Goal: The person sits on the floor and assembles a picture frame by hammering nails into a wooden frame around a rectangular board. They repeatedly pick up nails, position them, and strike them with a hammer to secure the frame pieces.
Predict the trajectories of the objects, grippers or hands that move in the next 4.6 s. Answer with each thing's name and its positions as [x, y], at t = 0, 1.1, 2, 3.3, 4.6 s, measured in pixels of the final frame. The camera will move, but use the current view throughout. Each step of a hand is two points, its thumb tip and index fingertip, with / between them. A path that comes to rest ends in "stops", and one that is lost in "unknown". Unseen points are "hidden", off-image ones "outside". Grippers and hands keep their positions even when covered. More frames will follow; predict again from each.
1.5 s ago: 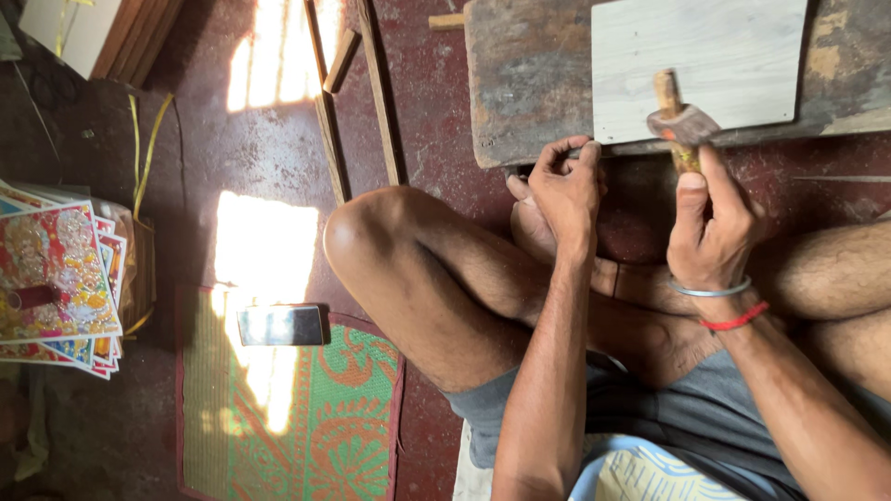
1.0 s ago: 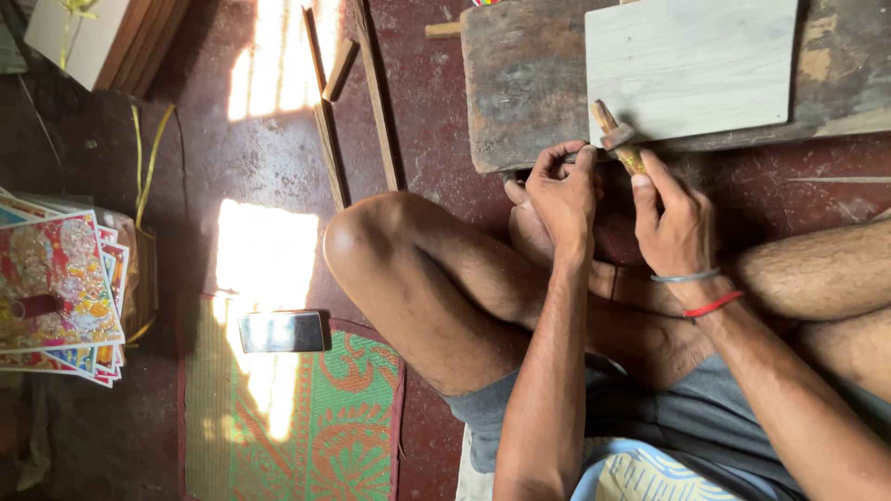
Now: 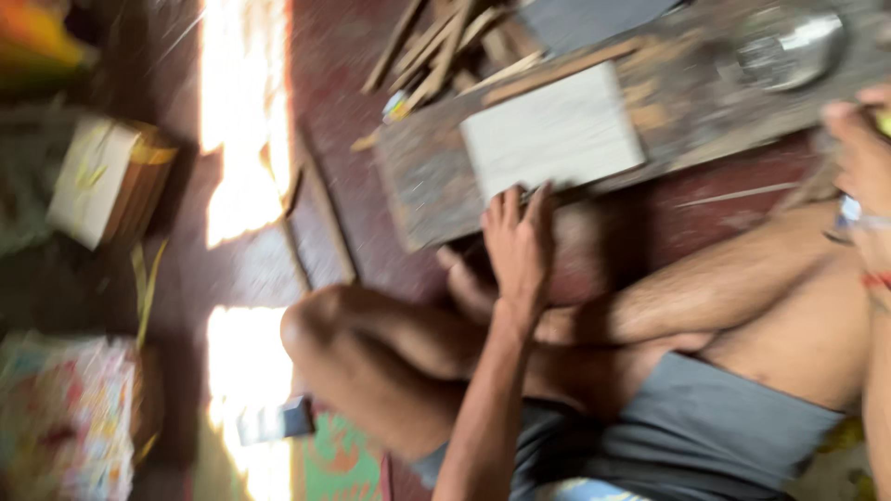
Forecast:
wooden-handled hammer: [881, 122] [777, 10] [819, 67] [584, 169] [578, 179]
white and grey board with a wooden strip: [553, 135] [538, 134] [536, 143] stops
left hand: [540, 209]/[541, 186] [528, 209]/[538, 186] [557, 203]/[562, 186] [538, 209]/[533, 207] [546, 202]/[544, 192]
right hand: [820, 103]/[835, 103] [783, 48]/[800, 19] [765, 78]/[794, 81] [560, 190]/[587, 194] [556, 194]/[582, 201]

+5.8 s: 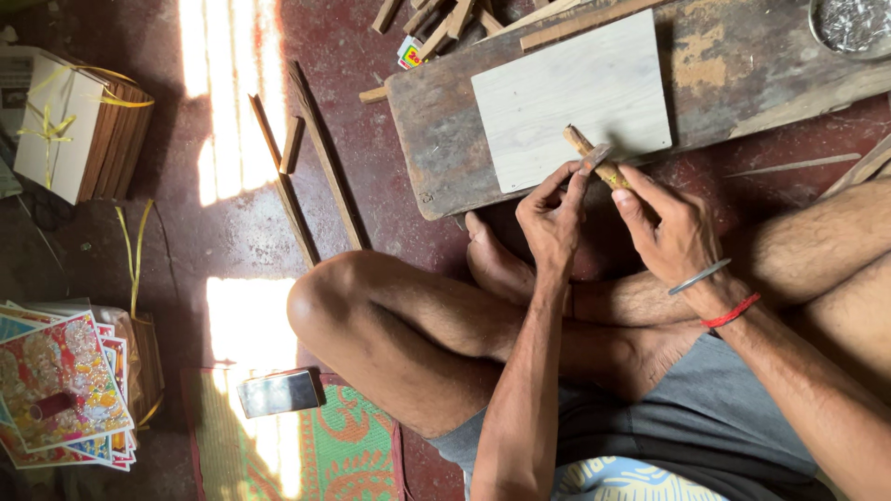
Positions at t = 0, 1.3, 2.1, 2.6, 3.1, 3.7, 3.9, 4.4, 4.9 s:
wooden-handled hammer: [606, 168] [603, 174] [618, 167] [636, 162] [628, 152] [600, 167] [650, 132] [652, 122] [603, 162]
left hand: [581, 174]/[576, 160] [582, 175]/[580, 162] [581, 176]/[579, 164] [577, 176]/[578, 162] [567, 181]/[547, 159] [556, 172]/[545, 153] [553, 175]/[543, 156] [557, 172]/[547, 152] [557, 169]/[547, 149]
right hand: [619, 192]/[623, 162] [617, 195]/[625, 170] [624, 191]/[635, 160] [649, 192]/[657, 164] [639, 188]/[645, 158] [603, 184]/[613, 154] [649, 180]/[653, 146] [654, 162]/[645, 141] [602, 173]/[612, 154]

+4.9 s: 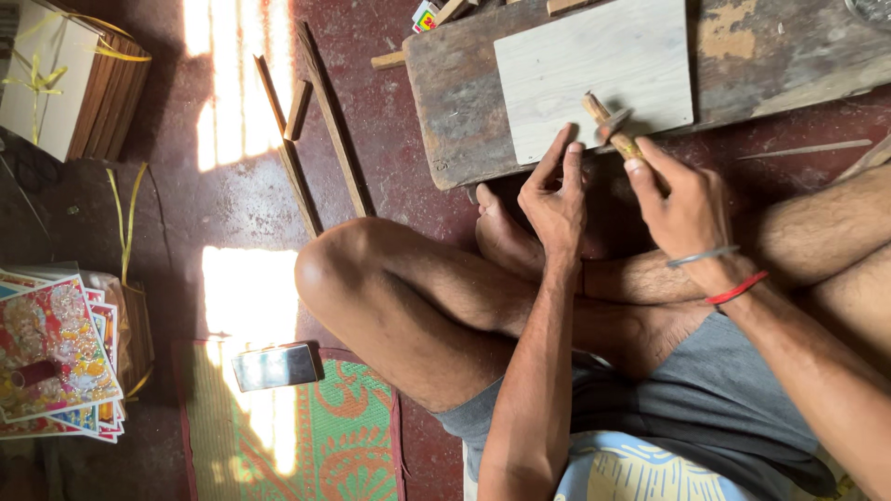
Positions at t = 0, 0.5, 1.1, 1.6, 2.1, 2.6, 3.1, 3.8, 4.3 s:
wooden-handled hammer: [622, 142] [633, 133] [662, 131] [789, 81] [766, 70] stops
white and grey board with a wooden strip: [593, 75] [594, 77] [592, 81] [592, 91] [589, 110] [610, 177] [615, 214] [501, 103] outside
left hand: [579, 145]/[568, 125] [576, 147]/[566, 127] [581, 149]/[570, 129] [588, 167]/[573, 144] [574, 188]/[600, 153] [592, 250]/[585, 228] [592, 273]/[580, 260] [453, 129]/[440, 145] outside
right hand: [629, 149]/[639, 130] [650, 155]/[657, 133] [666, 154]/[667, 131] [783, 108]/[814, 67] [831, 157]/[864, 110] [714, 260]/[710, 222] [744, 298]/[847, 229] [726, 136]/[729, 97] outside

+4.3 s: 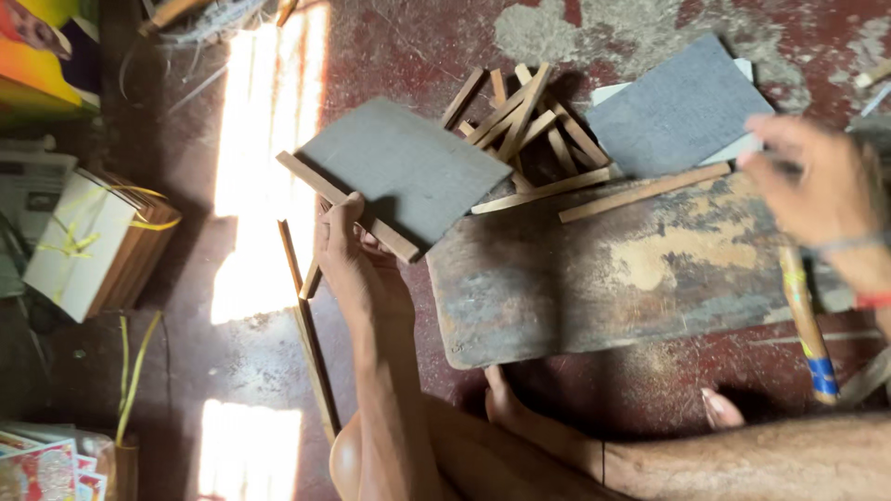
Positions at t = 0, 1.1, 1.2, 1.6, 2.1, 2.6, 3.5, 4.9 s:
white and grey board with a wooden strip: [397, 174] [557, 148] [594, 106] [666, 98] [755, 86] stops
blue-grey board: [678, 111] hidden hidden hidden hidden [619, 254] [582, 261] [577, 250]
wooden frame strip: [646, 192] [646, 192] [646, 192] [646, 192] [646, 192] [646, 192] [602, 290] [578, 302]
left hand: [358, 199]/[353, 179] [511, 186]/[515, 183] [544, 157]/[553, 152] [626, 135]/[621, 144] [674, 74]/[626, 64] [553, 337]/[559, 321] [518, 343]/[528, 340] [526, 351]/[522, 326]
right hand: [751, 167]/[762, 132] [756, 168]/[792, 144] [759, 177]/[793, 154] [781, 180]/[809, 161] [819, 188]/[840, 176] [725, 311]/[718, 292] [684, 338]/[675, 323] [677, 348]/[657, 336]

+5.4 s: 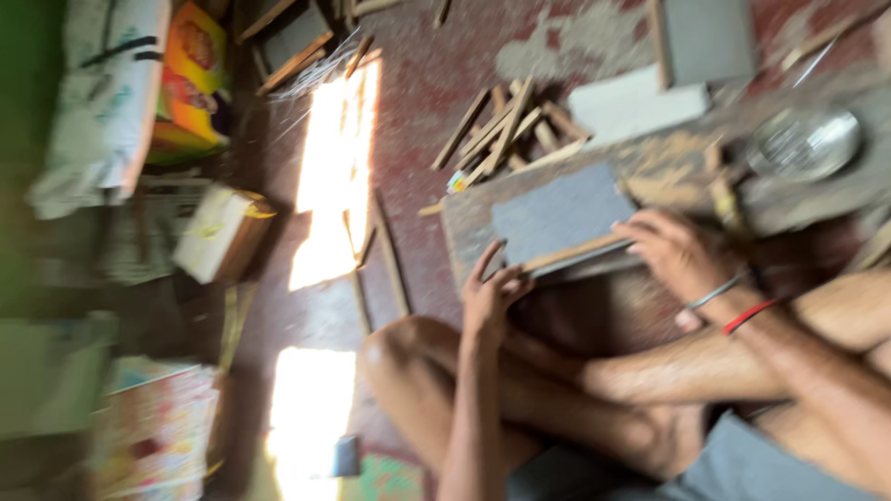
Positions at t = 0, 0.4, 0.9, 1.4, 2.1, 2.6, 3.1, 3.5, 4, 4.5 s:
blue-grey board: [561, 218] [584, 249] [586, 267] [561, 280] [517, 206] [580, 241] [605, 174] [581, 213] [558, 209] [547, 227]
wooden frame strip: [574, 252] [571, 242] [573, 251] [550, 266] [579, 232] [581, 229] [616, 226] [640, 225] [665, 223] [584, 234]
left hand: [511, 272]/[500, 243] [510, 271]/[507, 246] [508, 279]/[505, 259] [494, 280]/[490, 267] [485, 252]/[494, 232] [509, 229]/[511, 211] [547, 209]/[537, 192] [567, 269]/[551, 268] [531, 266]/[527, 278] [561, 271]/[540, 247]
right hand: [633, 247]/[615, 224] [655, 230]/[649, 210] [658, 243]/[655, 219] [640, 262]/[633, 245] [663, 237]/[659, 218] [663, 249]/[657, 223] [638, 259]/[637, 252] [602, 286]/[597, 281] [636, 287]/[627, 279] [602, 310]/[601, 256]

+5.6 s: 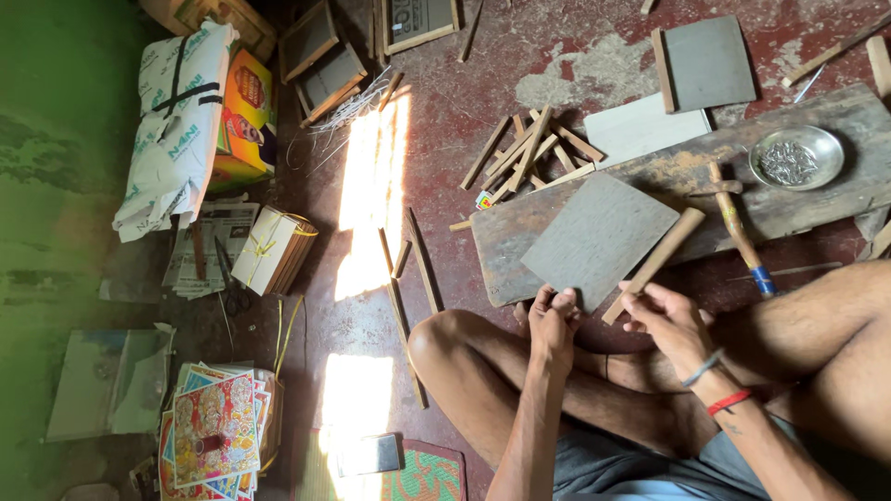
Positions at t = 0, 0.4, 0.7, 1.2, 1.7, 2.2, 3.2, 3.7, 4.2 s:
blue-grey board: [600, 239] [601, 240] [602, 237] [600, 238] [602, 246] [598, 247] [586, 236] [583, 222] [584, 222]
wooden frame strip: [654, 264] [644, 265] [644, 255] [600, 275] [598, 289] [589, 294] [589, 275] [589, 266] [590, 265]
left hand: [569, 293]/[561, 284] [586, 299]/[579, 298] [589, 302]/[580, 291] [572, 263]/[576, 276] [571, 282]/[574, 286] [566, 284]/[570, 287] [560, 275]/[561, 279] [530, 266]/[535, 263] [534, 267]/[534, 264]
right hand: [625, 298]/[617, 287] [623, 298]/[619, 292] [623, 297]/[622, 289] [633, 288]/[623, 266] [630, 296]/[621, 281] [655, 283]/[651, 277] [648, 267]/[643, 267] [643, 241]/[642, 245] [642, 241]/[645, 246]

